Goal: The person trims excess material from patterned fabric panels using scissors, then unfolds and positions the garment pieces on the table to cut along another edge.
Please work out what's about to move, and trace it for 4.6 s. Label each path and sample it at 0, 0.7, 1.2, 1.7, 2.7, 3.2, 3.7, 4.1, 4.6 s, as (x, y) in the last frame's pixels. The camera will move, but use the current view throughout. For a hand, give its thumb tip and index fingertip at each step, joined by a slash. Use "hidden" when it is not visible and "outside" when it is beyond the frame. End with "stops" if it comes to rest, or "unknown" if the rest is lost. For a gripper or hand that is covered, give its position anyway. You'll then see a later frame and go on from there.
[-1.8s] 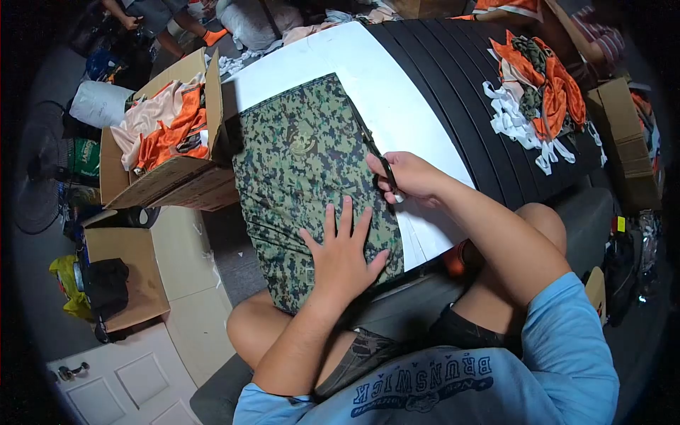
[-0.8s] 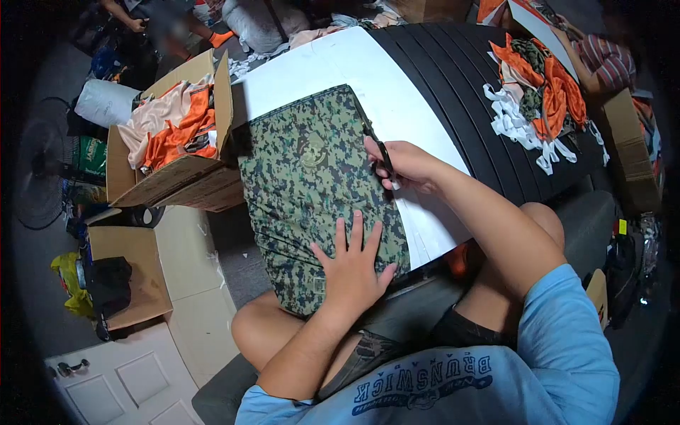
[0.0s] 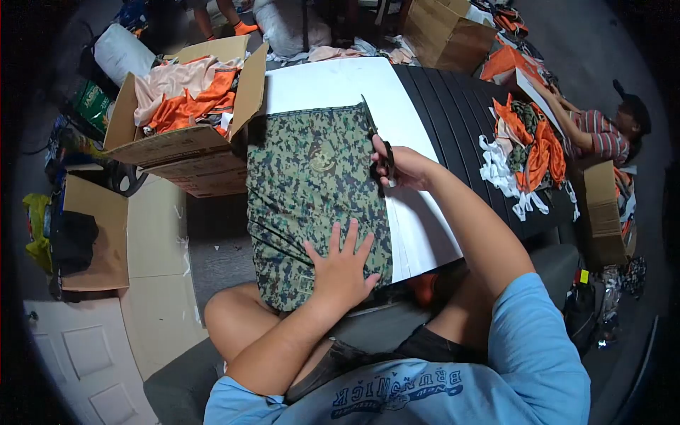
large black-handled scissors: (378, 140) (403, 130) (415, 160) (409, 183) (400, 211) (394, 211) (392, 211) (390, 220) (379, 223)
camouflage and orange printed fabric sheet: (316, 197) (315, 201) (314, 204) (317, 220) (307, 230) (305, 231) (305, 231) (303, 232) (305, 236)
right hand: (372, 137)/(377, 162) (395, 132)/(397, 153) (419, 152)/(416, 184) (414, 176)/(402, 205) (416, 206)/(395, 241) (410, 213)/(389, 246) (406, 212)/(385, 245) (410, 218)/(385, 254) (383, 245)/(389, 258)

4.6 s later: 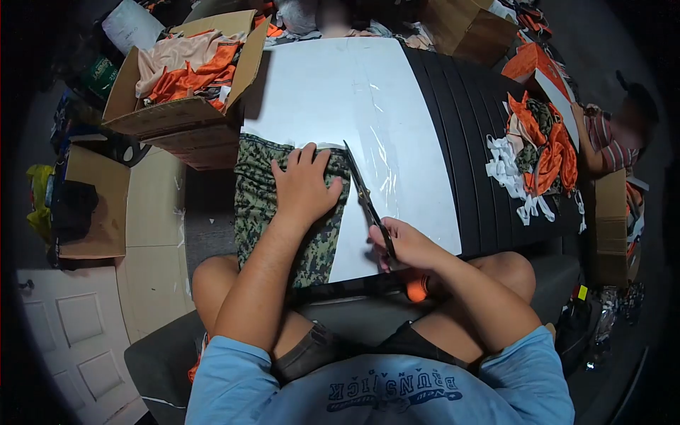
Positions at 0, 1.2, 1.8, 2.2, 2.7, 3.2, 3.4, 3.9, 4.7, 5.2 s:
large black-handled scissors: (368, 202) (361, 192) (361, 193) (361, 193) (359, 194) (357, 196) (358, 198) (361, 198) (383, 181) (395, 177)
camouflage and orange printed fabric sheet: (290, 210) (289, 211) (289, 212) (288, 212) (285, 214) (284, 215) (284, 214) (285, 215) (286, 218) (290, 225)
left hand: (333, 179)/(325, 151) (334, 182)/(326, 153) (334, 183)/(325, 153) (336, 182)/(330, 153) (340, 179)/(333, 153) (340, 180)/(332, 153) (340, 181)/(331, 154) (339, 179)/(327, 152) (350, 197)/(327, 158) (387, 253)/(359, 194)
right hand: (369, 226)/(376, 242) (363, 216)/(369, 232) (363, 214)/(369, 234) (364, 213)/(369, 234) (362, 215)/(370, 235) (359, 223)/(370, 236) (361, 224)/(371, 234) (368, 212)/(369, 234) (388, 182)/(379, 206) (392, 185)/(384, 205)

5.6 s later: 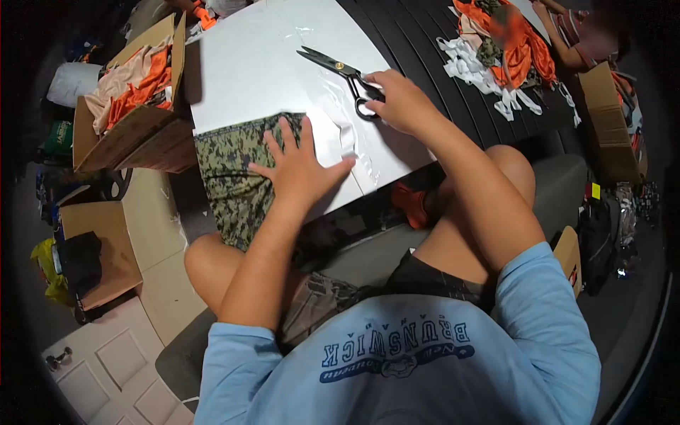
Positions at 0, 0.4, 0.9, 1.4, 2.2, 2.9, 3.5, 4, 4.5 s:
large black-handled scissors: (345, 74) (352, 78) (352, 78) (352, 78) (352, 78) (352, 78) hidden hidden (374, 60)
camouflage and orange printed fabric sheet: (244, 175) (240, 180) (242, 175) (238, 171) (232, 178) (284, 174) (314, 132) (318, 116) (320, 135)
long white fabric strip: (346, 138) (346, 138) (478, 86) (569, 15) (476, 59) stops
left hand: (353, 166)/(303, 123) (350, 160)/(301, 121) (332, 151)/(298, 123) (326, 147)/(295, 121) (281, 130)/(279, 125) (286, 151)/(282, 144) (311, 70)/(280, 63) (329, 44)/(318, 34) (352, 164)/(336, 124)
right hand: (368, 100)/(374, 87) (365, 219)/(385, 213) (591, 17)/(573, 36) unknown

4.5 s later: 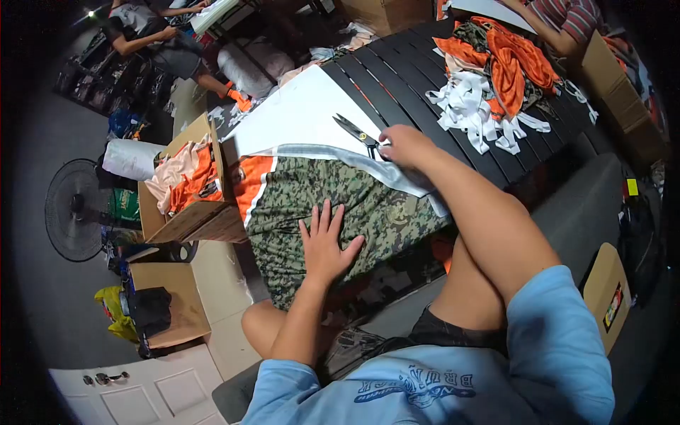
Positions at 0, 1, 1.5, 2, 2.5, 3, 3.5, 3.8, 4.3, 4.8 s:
large black-handled scissors: (365, 139) (431, 70) (412, 89) (419, 99) (423, 102) (415, 70) (433, 51) (393, 84) (374, 147) (379, 153)
camouflage and orange printed fabric sheet: (329, 218) (345, 179) (319, 183) (344, 175) (356, 169) (343, 158) (329, 151) (327, 152) (322, 170) (326, 177)
left hand: (360, 238)/(341, 206) (324, 78)/(321, 72) (392, 182)/(373, 152) (383, 113)/(361, 98) (367, 157)/(354, 130) (389, 117)/(367, 100) (423, 84)/(417, 78) (380, 200)/(371, 186) (324, 256)/(310, 235) (317, 259)/(304, 247)
right hand: (388, 149)/(391, 141) (433, 78)/(439, 80) (419, 101)/(424, 101) (427, 110)/(431, 111) (434, 112)/(438, 110) (416, 66)/(418, 65) (428, 62)/(426, 61) (394, 91)/(392, 90) (383, 163)/(379, 162) (390, 169)/(388, 170)

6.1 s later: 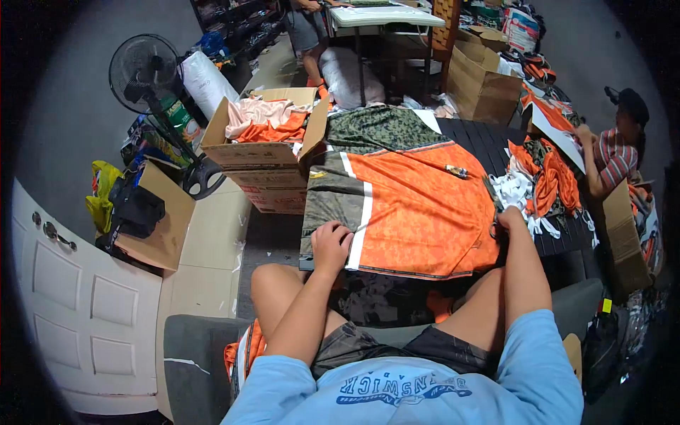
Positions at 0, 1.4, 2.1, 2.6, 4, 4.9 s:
camouflage and orange printed fabric sheet: (393, 197) (360, 182) (352, 67) (397, 138) (382, 243) (387, 73)
left hand: (350, 236)/(346, 232) (208, 215)/(213, 209) (148, 60)/(157, 59) (129, 200)/(139, 207) (248, 314)/(249, 311) outside
right hand: (501, 216)/(504, 218) (480, 224)/(472, 213) (548, 13)/(545, 17) (597, 188)/(591, 184) (506, 319)/(506, 300) (560, 4)/(565, 11)

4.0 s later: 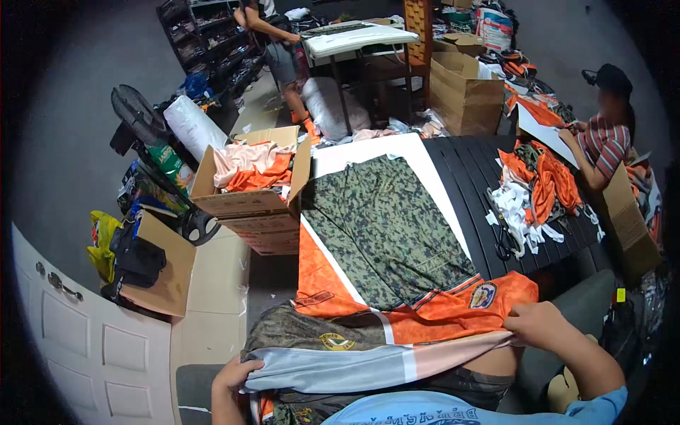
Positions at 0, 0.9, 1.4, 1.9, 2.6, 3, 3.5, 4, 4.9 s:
camouflage and orange printed fabric sheet: (382, 287) (365, 113) (373, 97) (385, 186) (406, 199) (398, 187) (399, 200) (409, 200) (396, 201)
left hand: (259, 366)/(260, 361) (201, 27)/(212, 31) (116, 90)/(130, 75) (247, 259)/(249, 257) (353, 267)/(353, 258) (344, 249)/(342, 245) (347, 265)/(341, 255) (324, 264)/(327, 256) (336, 194)/(322, 193)
right hand: (516, 340)/(515, 322) (532, 1)/(538, 6) (591, 117)/(587, 104) (489, 206)/(487, 204) (492, 222)/(491, 221) (446, 233)/(447, 230) (464, 234)/(463, 232) (462, 243)/(461, 241) (408, 247)/(413, 222)

